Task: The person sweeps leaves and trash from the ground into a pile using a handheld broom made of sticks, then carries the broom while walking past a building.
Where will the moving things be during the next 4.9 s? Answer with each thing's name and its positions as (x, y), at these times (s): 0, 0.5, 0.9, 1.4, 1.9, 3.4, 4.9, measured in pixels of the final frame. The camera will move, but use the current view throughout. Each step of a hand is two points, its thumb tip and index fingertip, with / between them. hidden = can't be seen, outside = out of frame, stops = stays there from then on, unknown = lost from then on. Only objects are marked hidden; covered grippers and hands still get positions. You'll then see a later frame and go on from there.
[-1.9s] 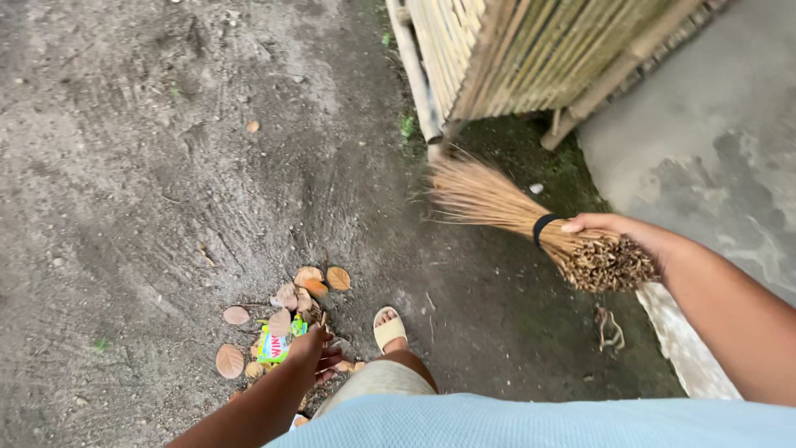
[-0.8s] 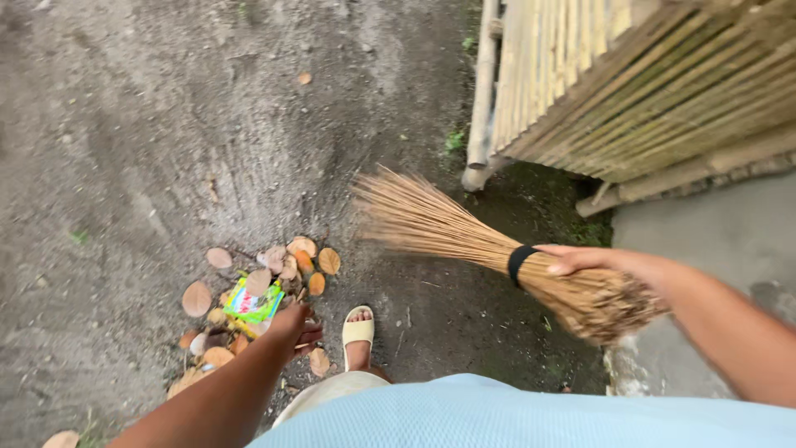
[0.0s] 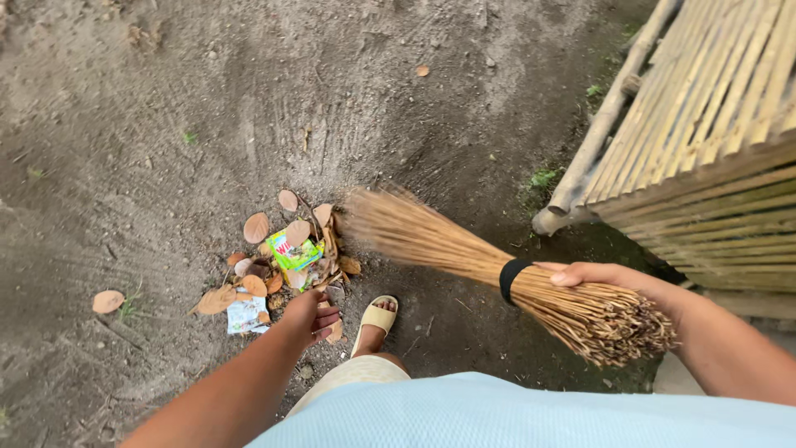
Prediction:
stick broom with black band: (512, 280) (413, 283) (460, 235) (390, 255) (504, 233) outside outside
left hand: (319, 297)/(328, 297) (312, 314)/(321, 314) (302, 288)/(317, 294) (287, 248)/(298, 249) (291, 272)/(301, 274) (437, 21)/(440, 30) outside
right hand: (568, 273)/(545, 267) (420, 289)/(415, 281) (480, 228)/(482, 247) (392, 270)/(391, 257) (547, 230)/(531, 239) outside outside

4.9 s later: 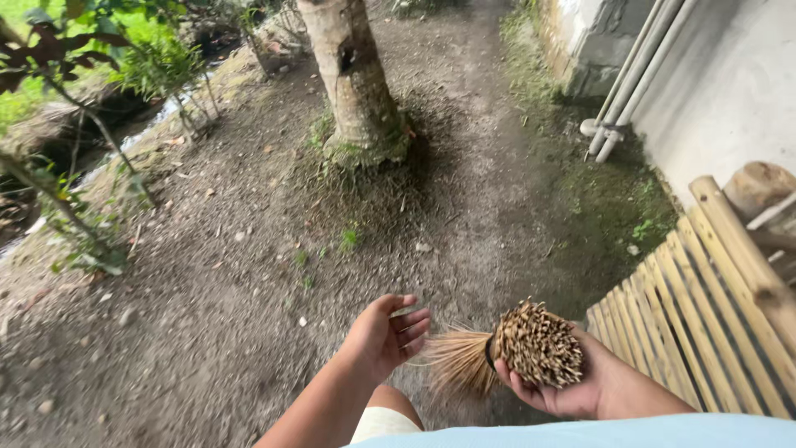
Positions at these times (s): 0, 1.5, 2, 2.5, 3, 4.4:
stick broom with black band: (504, 350) (428, 75) (446, 54) (465, 48) (464, 32) (469, 34)
left hand: (397, 303)/(410, 303) (421, 53)/(435, 81) (436, 23)/(447, 53) (458, 15)/(471, 40) outside/(473, 19) outside/(471, 3)
right hand: (534, 322)/(506, 339) (433, 40)/(417, 39) (451, 10)/(433, 10) (474, 5)/(456, 4) outside outside

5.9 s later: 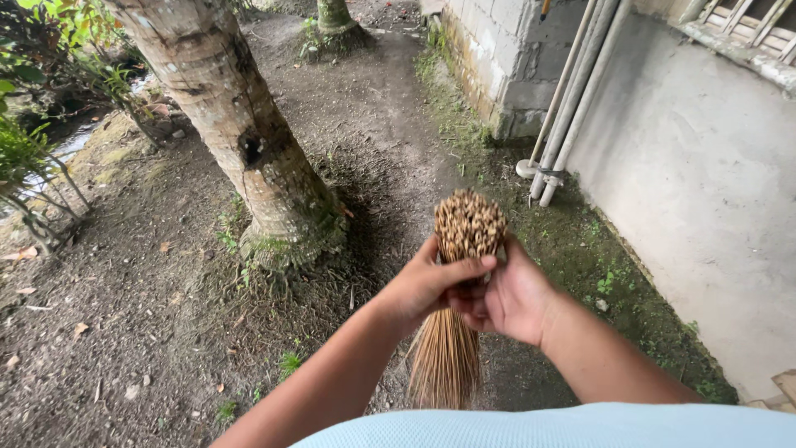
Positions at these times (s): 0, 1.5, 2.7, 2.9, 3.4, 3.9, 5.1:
stick broom with black band: (458, 292) (424, 258) (429, 296) (424, 286) (423, 277) (480, 244) (431, 158)
left hand: (489, 265)/(467, 239) (456, 217)/(435, 198) (452, 299)/(434, 254) (450, 276)/(437, 233) (449, 282)/(440, 234) (510, 239)/(495, 218) (440, 146)/(435, 138)
right hand: (506, 223)/(457, 271) (488, 182)/(449, 216) (446, 269)/(412, 282) (445, 247)/(410, 257) (451, 245)/(419, 248) (501, 232)/(476, 230) (439, 149)/(428, 148)

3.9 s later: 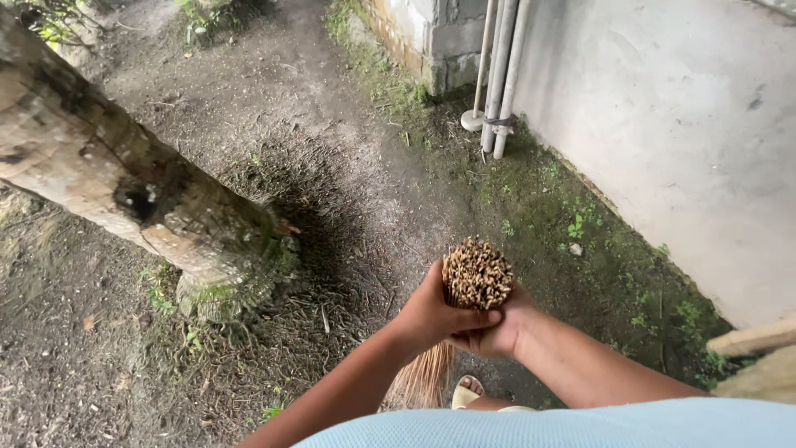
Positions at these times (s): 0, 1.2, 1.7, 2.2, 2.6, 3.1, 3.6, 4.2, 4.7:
stick broom with black band: (458, 311) (366, 171) (328, 111) (373, 144) (374, 103) (490, 96) (431, 92) (346, 21) (356, 70)
left hand: (498, 318)/(467, 270) (373, 158)/(365, 143) (343, 130)/(336, 93) (364, 141)/(370, 125) (383, 119)/(378, 88) (484, 78)/(485, 67) (433, 81)/(428, 65) (372, 37)/(360, 6) (322, 32)/(310, 54)
right hand: (478, 279)/(446, 286) (373, 152)/(359, 156) (344, 115)/(337, 125) (389, 138)/(371, 139) (387, 106)/(375, 110) (507, 103)/(492, 104) (431, 83)/(420, 82) (361, 21)/(352, 31) (352, 62)/(352, 70)

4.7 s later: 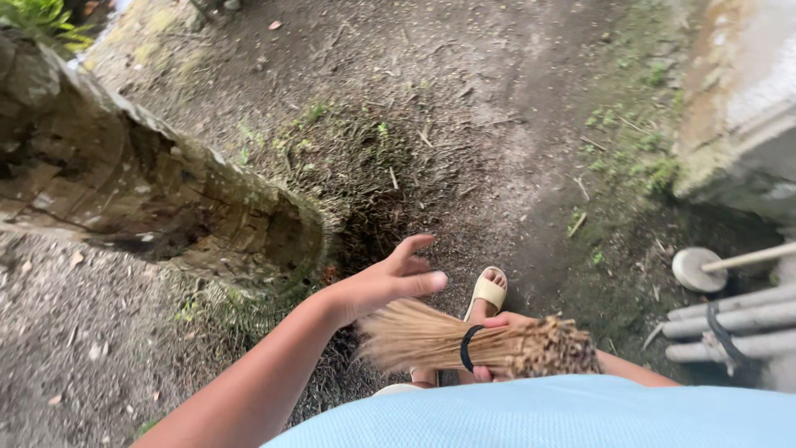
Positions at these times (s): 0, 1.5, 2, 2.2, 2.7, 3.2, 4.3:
stick broom with black band: (475, 347) (570, 126) (616, 30) (632, 56) (536, 40) outside outside
left hand: (446, 288)/(432, 238) (574, 107)/(594, 122) (627, 30)/(642, 57) (635, 56)/(661, 81) (539, 31)/(553, 42) outside outside
right hand: (485, 318)/(469, 341) (585, 97)/(582, 112) (635, 25)/(618, 48) (660, 23)/(641, 44) (548, 15)/(534, 24) outside outside

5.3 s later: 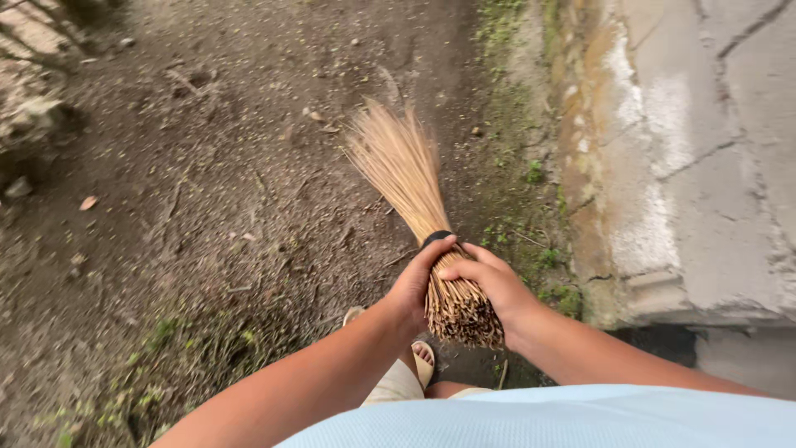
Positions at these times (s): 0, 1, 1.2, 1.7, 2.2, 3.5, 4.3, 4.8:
stick broom with black band: (435, 239) (393, 134) (482, 119) (523, 114) (520, 50) outside outside outside
left hand: (450, 242)/(471, 262) (419, 140)/(428, 164) (498, 127)/(507, 148) (497, 116)/(519, 127) (529, 53)/(547, 77) outside outside outside
right hand: (448, 269)/(441, 252) (432, 138)/(413, 151) (493, 116)/(475, 130) (509, 93)/(498, 109) (556, 35)/(537, 60) outside outside outside

